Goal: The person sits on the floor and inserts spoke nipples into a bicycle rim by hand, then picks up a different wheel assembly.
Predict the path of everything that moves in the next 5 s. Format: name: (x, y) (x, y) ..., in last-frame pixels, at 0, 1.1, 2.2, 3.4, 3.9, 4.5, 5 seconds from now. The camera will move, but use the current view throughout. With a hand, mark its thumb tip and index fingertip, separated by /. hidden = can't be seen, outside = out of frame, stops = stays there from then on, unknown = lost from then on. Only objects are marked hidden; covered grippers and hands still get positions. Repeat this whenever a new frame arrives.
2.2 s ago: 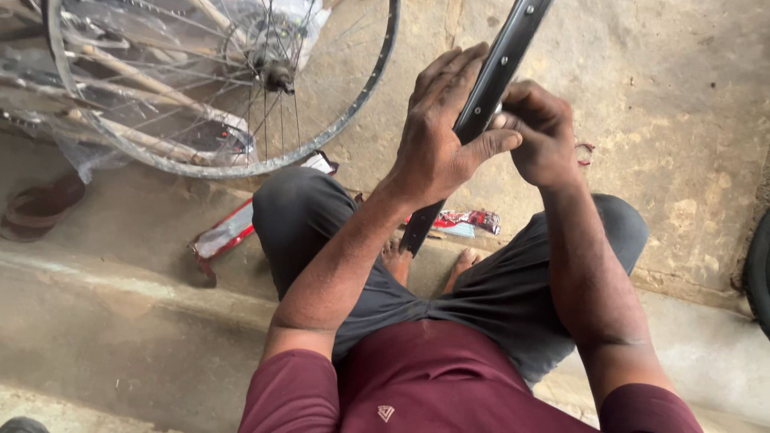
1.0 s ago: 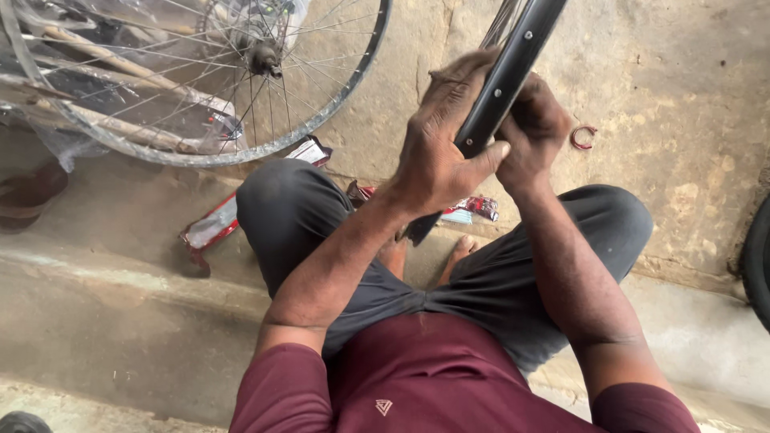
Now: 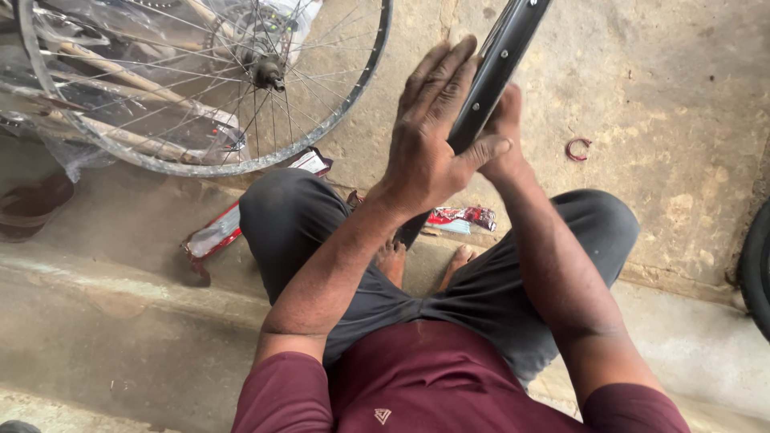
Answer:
black-rimmed spoked bicycle wheel: (474, 114) (467, 110) (484, 94) (477, 102) (482, 116) (488, 118) (480, 116)
left hand: (508, 144)/(469, 62) (500, 140)/(461, 62) (500, 149)/(468, 72) (503, 166)/(479, 69) (523, 142)/(482, 56) (523, 144)/(493, 73) (519, 159)/(485, 66)
right hand: (450, 114)/(460, 104) (450, 118)/(455, 119) (476, 124)/(479, 109) (487, 133)/(474, 105) (467, 115)/(477, 83) (495, 102)/(512, 96) (492, 139)/(472, 118)

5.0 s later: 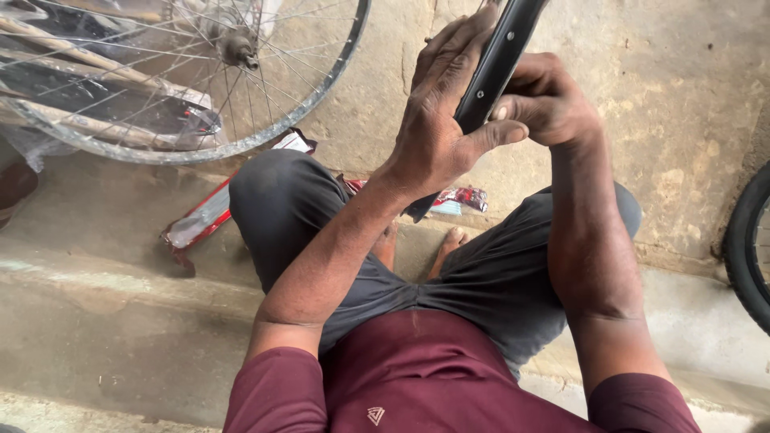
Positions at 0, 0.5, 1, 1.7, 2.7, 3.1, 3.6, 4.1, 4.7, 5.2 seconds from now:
black-rimmed spoked bicycle wheel: (484, 90) (462, 81) (474, 79) (466, 81) (459, 87) (454, 87) (471, 91) (467, 90) (470, 94) (471, 97)
small silver spoke wrench: hidden hidden hidden hidden (490, 58) (494, 75) (500, 95) stops
left hand: (525, 137)/(491, 33) (495, 124)/(455, 25) (510, 121)/(475, 28) (502, 121)/(456, 25) (496, 131)/(474, 57) (494, 123)/(443, 30) (513, 141)/(471, 43) (505, 135)/(458, 34) (510, 141)/(468, 46) (514, 147)/(465, 35)
right hand: (496, 115)/(475, 92) (441, 85)/(451, 76) (478, 109)/(474, 83) (481, 80)/(460, 57) (482, 64)/(485, 59) (465, 88)/(443, 67) (465, 77)/(494, 78) (461, 99)/(473, 74) (459, 111)/(471, 78) (487, 108)/(485, 99)

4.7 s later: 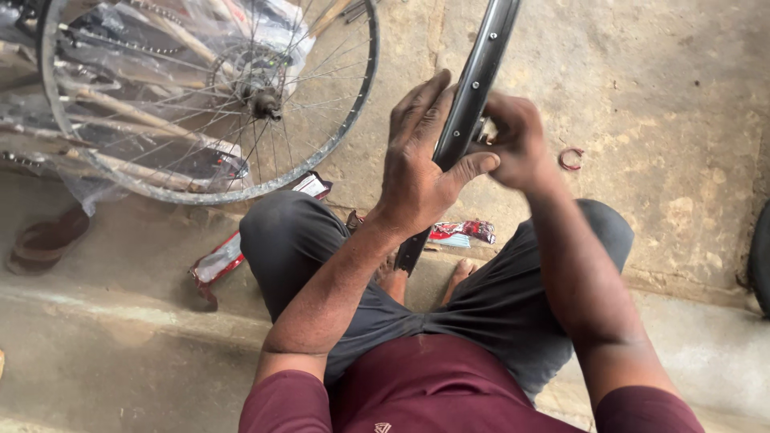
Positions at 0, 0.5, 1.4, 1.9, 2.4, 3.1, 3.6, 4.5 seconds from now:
left hand: (497, 165)/(455, 85) (501, 170)/(451, 76) (478, 168)/(475, 113) (495, 155)/(458, 75) (507, 158)/(459, 73) (502, 156)/(455, 68) (498, 154)/(456, 76) (488, 150)/(455, 79)
right hand: (453, 141)/(462, 112) (476, 137)/(474, 129) (477, 132)/(484, 127) (475, 123)/(467, 106) (461, 119)/(469, 123) (458, 134)/(463, 106) (442, 130)/(454, 132) (444, 151)/(437, 145)

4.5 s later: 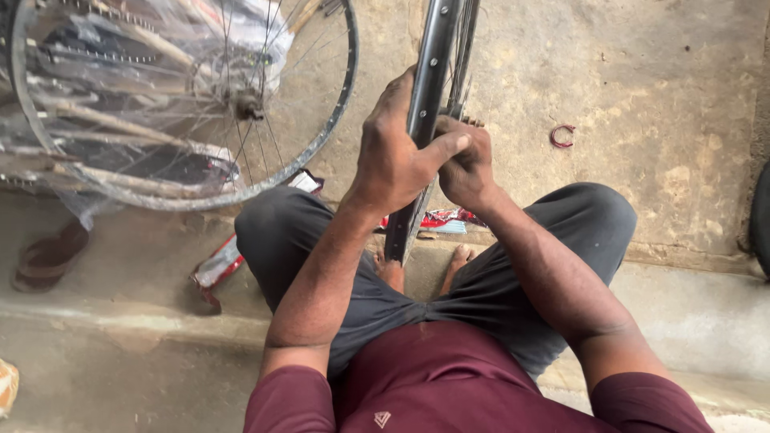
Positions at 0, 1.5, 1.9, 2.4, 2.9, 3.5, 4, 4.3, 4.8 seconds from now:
black-rimmed spoked bicycle wheel: (430, 114) (437, 113) (435, 111) (438, 108) (432, 118) (438, 125) (446, 129) (445, 125) (436, 124)
left hand: (465, 136)/(426, 68) (482, 156)/(425, 69) (475, 147)/(427, 68) (473, 155)/(424, 73) (477, 144)/(420, 71) (479, 150)/(420, 72) (491, 160)/(431, 73) (487, 156)/(434, 75) (480, 150)/(413, 75)
right hand: (425, 141)/(418, 136) (432, 127)/(449, 132) (445, 134)/(430, 117) (427, 135)/(423, 108) (436, 143)/(434, 125) (450, 123)/(433, 103) (445, 130)/(452, 105) (435, 127)/(445, 125) (421, 126)/(426, 109)

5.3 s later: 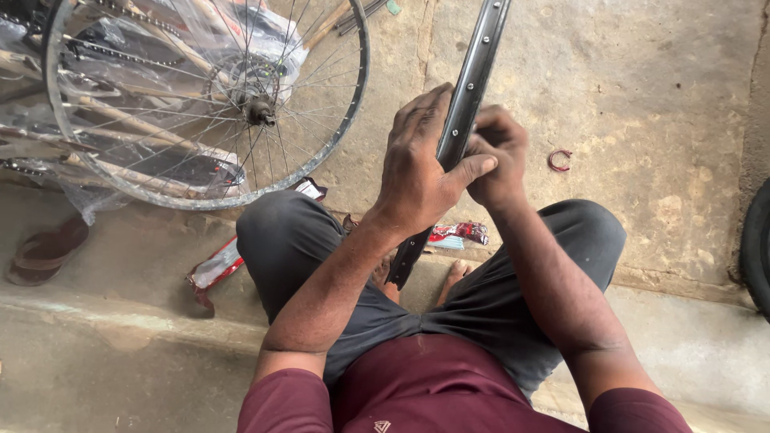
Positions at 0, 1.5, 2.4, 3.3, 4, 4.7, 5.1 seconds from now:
left hand: (493, 164)/(448, 88) (503, 183)/(474, 90) (495, 173)/(453, 79) (492, 160)/(447, 76) (490, 173)/(453, 87) (487, 176)/(451, 90) (483, 175)/(448, 84)
right hand: (464, 137)/(470, 128) (492, 114)/(487, 98) (475, 107)/(472, 88) (470, 86)/(467, 70) (480, 96)/(476, 78) (471, 127)/(476, 112) (461, 123)/(467, 112)

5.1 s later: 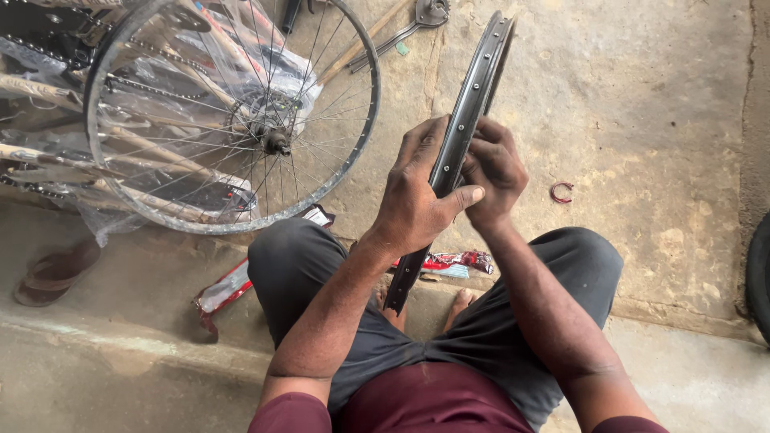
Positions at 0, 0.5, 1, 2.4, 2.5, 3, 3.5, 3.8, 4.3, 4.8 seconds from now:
black-rimmed spoked bicycle wheel: (451, 161) (447, 154) (447, 156) (445, 161) (445, 163) (439, 163) (454, 166) (484, 175) (463, 160) (458, 159)
small silver spoke wrench: hidden hidden (463, 124) hidden hidden hidden (589, 104) (542, 142) (517, 133) (485, 152)
left hand: (482, 195)/(448, 113) (475, 187)/(432, 107) (471, 182)/(441, 105) (475, 190)/(438, 111) (477, 192)/(441, 112) (474, 183)/(434, 112) (488, 192)/(472, 124) (509, 198)/(500, 136) (460, 258)/(455, 205) (465, 244)/(459, 193)
right hand: (461, 149)/(466, 139) (473, 133)/(457, 117) (472, 130)/(455, 113) (472, 125)/(455, 113) (471, 121)/(452, 116) (449, 146)/(451, 134) (577, 121)/(571, 106) (523, 135)/(517, 136) (499, 139)/(498, 139) (475, 164)/(480, 163)

